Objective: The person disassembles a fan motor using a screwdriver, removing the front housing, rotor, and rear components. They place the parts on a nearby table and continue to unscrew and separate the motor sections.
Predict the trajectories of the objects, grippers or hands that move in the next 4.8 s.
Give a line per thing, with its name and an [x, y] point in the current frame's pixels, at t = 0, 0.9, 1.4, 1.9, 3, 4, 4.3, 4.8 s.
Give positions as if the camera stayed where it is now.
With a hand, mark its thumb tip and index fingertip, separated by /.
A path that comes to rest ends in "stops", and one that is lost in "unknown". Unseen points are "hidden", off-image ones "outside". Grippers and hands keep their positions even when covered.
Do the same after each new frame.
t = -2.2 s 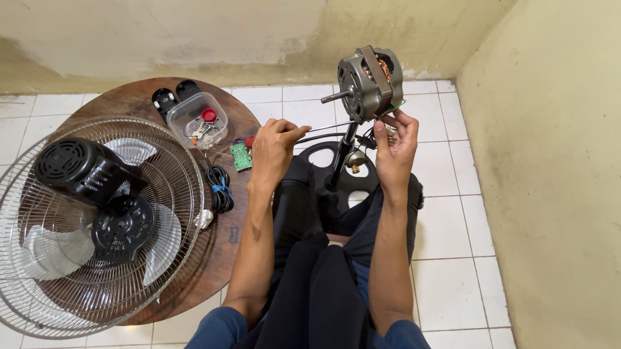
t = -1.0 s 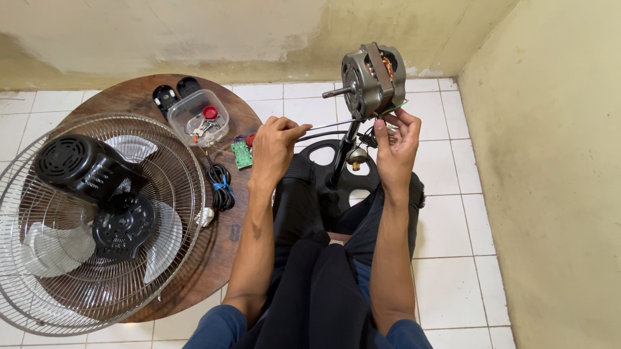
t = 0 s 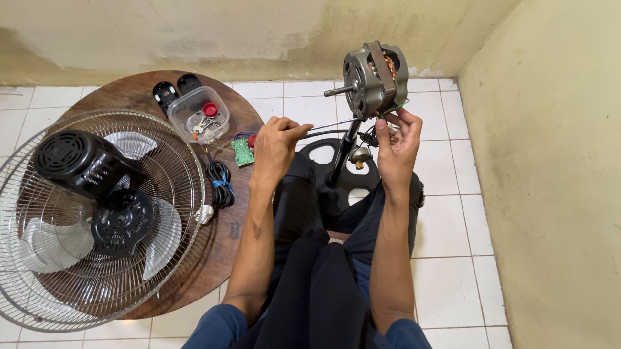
red-handled screwdriver: [301, 131] [302, 130] [298, 127] [297, 121] [301, 113] [300, 111] [306, 119] [307, 121]
left hand: [300, 135]/[310, 125] [311, 129]/[310, 125] [324, 124]/[319, 120] [327, 115]/[317, 119] [347, 112]/[338, 108] [349, 108]/[342, 106] [358, 114]/[349, 108] [357, 110]/[353, 106]
right hand: [379, 121]/[395, 109] [378, 119]/[395, 109] [379, 119]/[396, 108] [378, 117]/[395, 107] [390, 114]/[393, 107] [385, 114]/[384, 112] stops

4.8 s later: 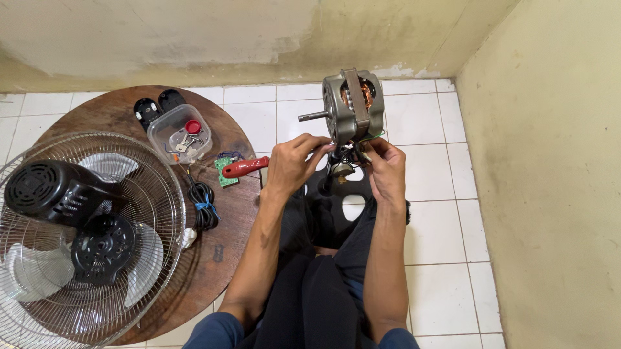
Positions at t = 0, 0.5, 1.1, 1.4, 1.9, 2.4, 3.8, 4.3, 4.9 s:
red-handled screwdriver: [279, 158] [279, 158] [280, 156] [282, 163] [284, 167] [290, 180] [279, 179] [219, 191] [179, 185]
long silver bolt: hidden hidden hidden hidden hidden hidden [304, 146] [240, 155] [195, 150]
small metal nut: hidden hidden hidden hidden hidden hidden [419, 140] [247, 151] [203, 148]
left hand: [331, 147]/[328, 142] [332, 146]/[327, 144] [332, 146]/[326, 144] [333, 150]/[329, 144] [331, 150]/[328, 146] [334, 157]/[334, 146] [297, 150]/[295, 143] [233, 159]/[231, 150] [187, 154]/[187, 146]
right hand: [364, 145]/[361, 143] [364, 146]/[362, 145] [363, 144]/[359, 142] [362, 145]/[358, 143] [362, 145]/[358, 143] [371, 147]/[368, 142] [418, 147]/[417, 145] [252, 155]/[253, 149] [204, 151]/[206, 147]

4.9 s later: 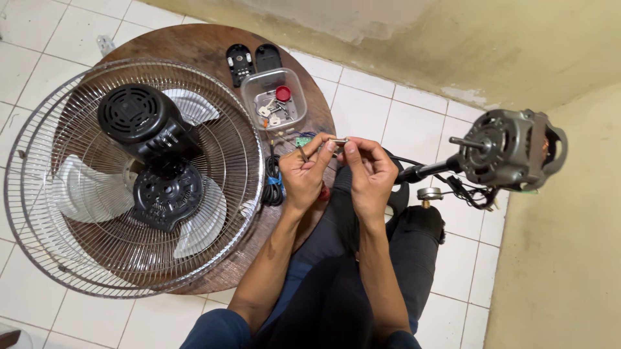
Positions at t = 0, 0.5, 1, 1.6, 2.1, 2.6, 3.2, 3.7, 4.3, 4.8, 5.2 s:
red-handled screwdriver: [311, 172] [296, 165] [319, 175] [369, 204] [364, 205] [314, 184] [287, 163] [278, 151] [327, 159] [468, 201] outside
grey metal fan motor: [511, 149] [511, 149] [511, 149] [511, 149] [511, 149] [511, 149] [511, 149] [511, 149] [511, 149] [511, 149] [530, 139]
long silver bolt: [339, 141] [321, 132] [345, 143] [400, 182] [392, 181] [343, 157] [297, 121] [286, 111] hidden hidden hidden
small metal nut: [346, 141] [328, 131] [352, 143] [403, 181] [395, 180] [349, 158] hidden hidden hidden hidden hidden
left hand: [332, 143]/[332, 133] [314, 135]/[316, 127] [337, 147]/[335, 136] [398, 188]/[398, 182] [391, 184]/[388, 178] [335, 159]/[332, 148] [294, 126]/[292, 116] [280, 117]/[280, 111] [346, 131]/[350, 124] [516, 198]/[534, 173] [610, 107]/[595, 104]
right hand: [349, 146]/[347, 140] [329, 135]/[331, 125] [352, 149]/[353, 138] [411, 184]/[399, 184] [398, 188]/[393, 178] [345, 169]/[346, 152] [302, 121]/[301, 122] [292, 108]/[294, 97] [336, 175]/[332, 162] [446, 202]/[434, 205] [557, 165]/[600, 156]

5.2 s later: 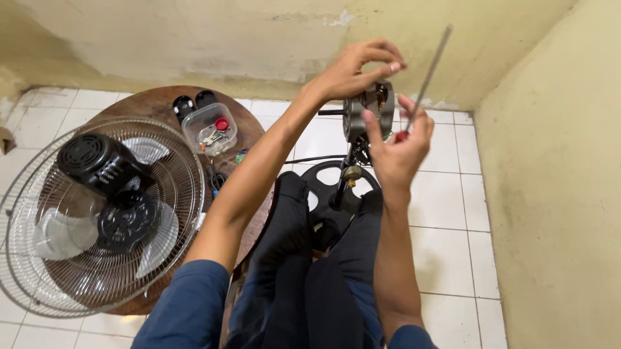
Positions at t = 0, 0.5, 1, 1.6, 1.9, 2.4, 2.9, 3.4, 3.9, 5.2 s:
red-handled screwdriver: [415, 109] [393, 116] [408, 120] [416, 143] [413, 139] [421, 90] [421, 107] [410, 164] [405, 154] [396, 161]
grey metal fan motor: [369, 110] [369, 120] [371, 120] [371, 135] [368, 133] [374, 101] [372, 106] [368, 112] stops
left hand: [396, 66]/[397, 69] [380, 79]/[382, 85] [365, 88]/[360, 88] [356, 109]/[358, 104] [350, 107]/[357, 104] [356, 68]/[360, 70] [353, 74]/[359, 73] [350, 154]/[332, 116] [340, 124]/[339, 101] [343, 127]/[339, 109]
right hand: [367, 116]/[399, 102] [386, 112]/[391, 96] [396, 111]/[391, 94] [398, 130]/[396, 114] [394, 128]/[393, 112] [403, 84]/[395, 73] [398, 97]/[399, 88] [386, 148]/[397, 135] [356, 151]/[405, 120] [359, 155]/[404, 131]

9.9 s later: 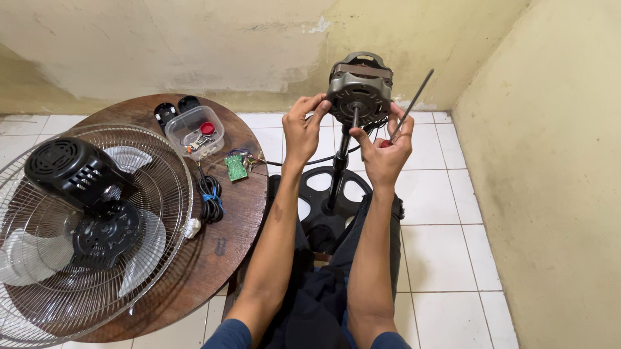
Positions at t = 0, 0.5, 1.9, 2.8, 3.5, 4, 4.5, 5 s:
red-handled screwdriver: [399, 126] [396, 125] [349, 161] [348, 159] [345, 160] stops
left hand: [328, 103]/[326, 95] [329, 108]/[327, 96] [350, 130]/[356, 126] [354, 128]/[357, 123] [352, 134]/[355, 125] [352, 130]/[355, 126] [356, 136]/[352, 128] [351, 138]/[352, 132]
right hand: [353, 129]/[391, 108] [350, 129]/[388, 109] [346, 160]/[339, 163] [349, 159]/[342, 152] [345, 160]/[341, 154] [342, 166]/[338, 157] stops

